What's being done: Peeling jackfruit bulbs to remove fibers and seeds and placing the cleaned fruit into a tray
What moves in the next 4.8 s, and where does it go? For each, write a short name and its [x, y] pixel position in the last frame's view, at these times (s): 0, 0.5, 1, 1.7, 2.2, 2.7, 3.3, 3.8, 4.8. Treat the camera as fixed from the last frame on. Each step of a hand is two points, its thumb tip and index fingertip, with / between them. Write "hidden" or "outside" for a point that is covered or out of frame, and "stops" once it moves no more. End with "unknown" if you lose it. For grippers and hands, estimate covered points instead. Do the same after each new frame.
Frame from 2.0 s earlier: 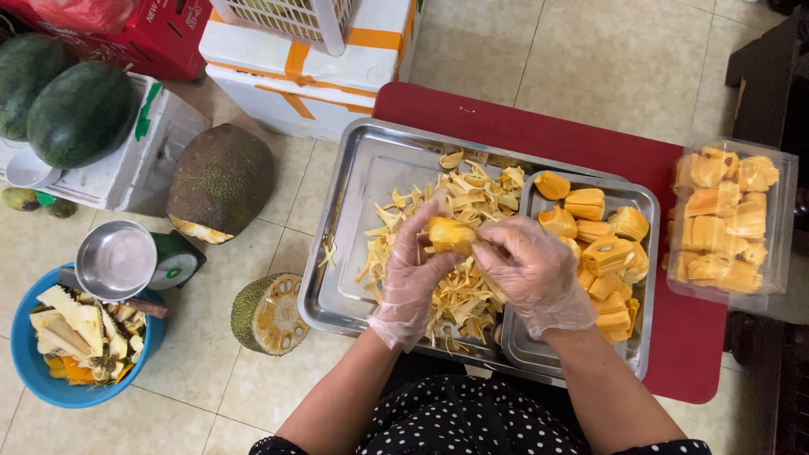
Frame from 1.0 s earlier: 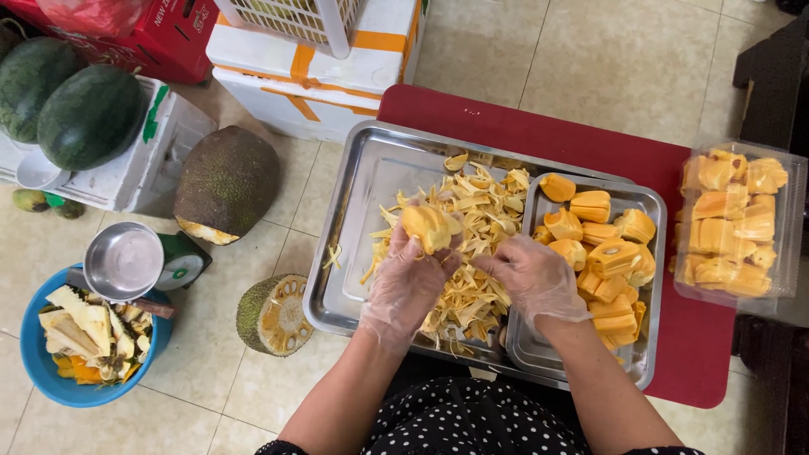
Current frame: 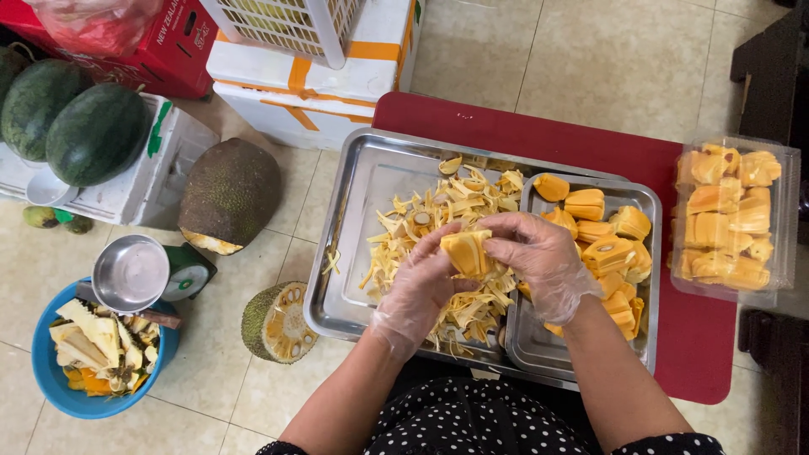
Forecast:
yellow jackfruit bulb: [466, 252] [465, 257] [469, 262] [467, 252] [468, 247] [475, 253] [439, 232] [437, 237] [423, 258]
left hand: [446, 250]/[459, 227] [475, 277]/[466, 235] [479, 276]/[470, 238] [477, 267]/[467, 238] [479, 261]/[465, 240] [486, 269]/[466, 251] [424, 230]/[423, 223] [438, 238]/[418, 226] [407, 239]/[434, 231]
right hand: [482, 245]/[482, 223] [480, 251]/[478, 251] [489, 249]/[490, 260] [491, 235]/[495, 253] [489, 241]/[491, 243] [497, 249]/[510, 250] [504, 272]/[520, 272] [465, 255]/[481, 241] [485, 239]/[481, 240]

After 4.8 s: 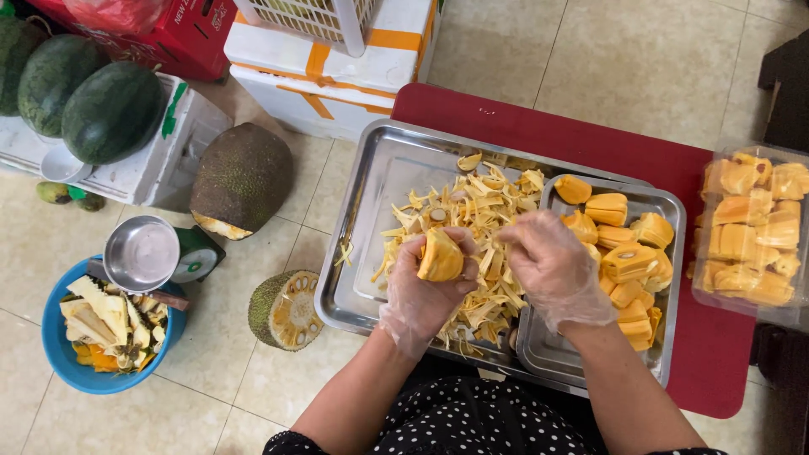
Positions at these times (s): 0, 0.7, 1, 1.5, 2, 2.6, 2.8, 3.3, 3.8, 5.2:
yellow jackfruit bulb: [440, 255] [472, 261] [474, 263] [472, 261] [474, 264] [476, 268] [475, 268] [479, 269] [477, 272] [470, 264]
left hand: [425, 235]/[453, 228] [466, 262]/[466, 227] [468, 263]/[469, 230] [492, 273]/[481, 234] [486, 269]/[478, 238] [487, 273]/[482, 246] [488, 271]/[480, 248] [485, 277]/[486, 253] [484, 280]/[484, 256] [470, 246]/[482, 241]
right hand: [506, 240]/[502, 241] [496, 261]/[500, 252] [498, 267]/[501, 261] [501, 274]/[501, 264] [504, 265]/[506, 257] [507, 267]/[508, 260] [509, 272]/[507, 263] [503, 270]/[507, 271] [508, 267]/[503, 270] [520, 278]/[512, 275]

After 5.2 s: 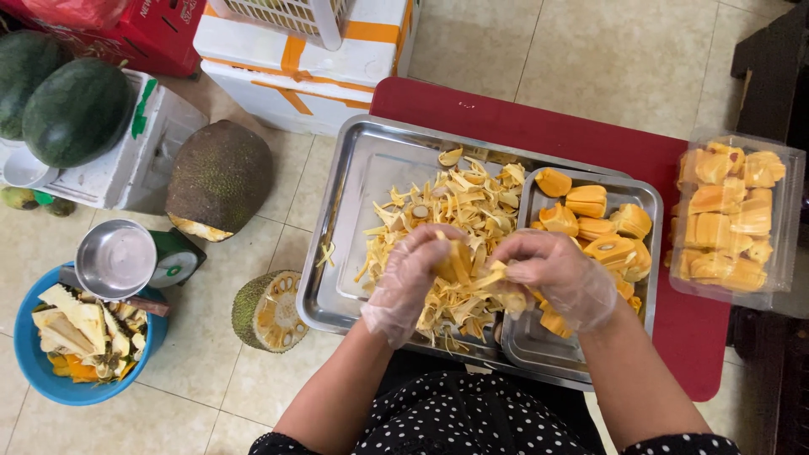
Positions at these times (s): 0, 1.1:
yellow jackfruit bulb: [453, 262] [433, 267]
left hand: [452, 244]/[464, 238] [438, 252]/[430, 205]
right hand: [503, 274]/[495, 271] [471, 268]/[484, 271]

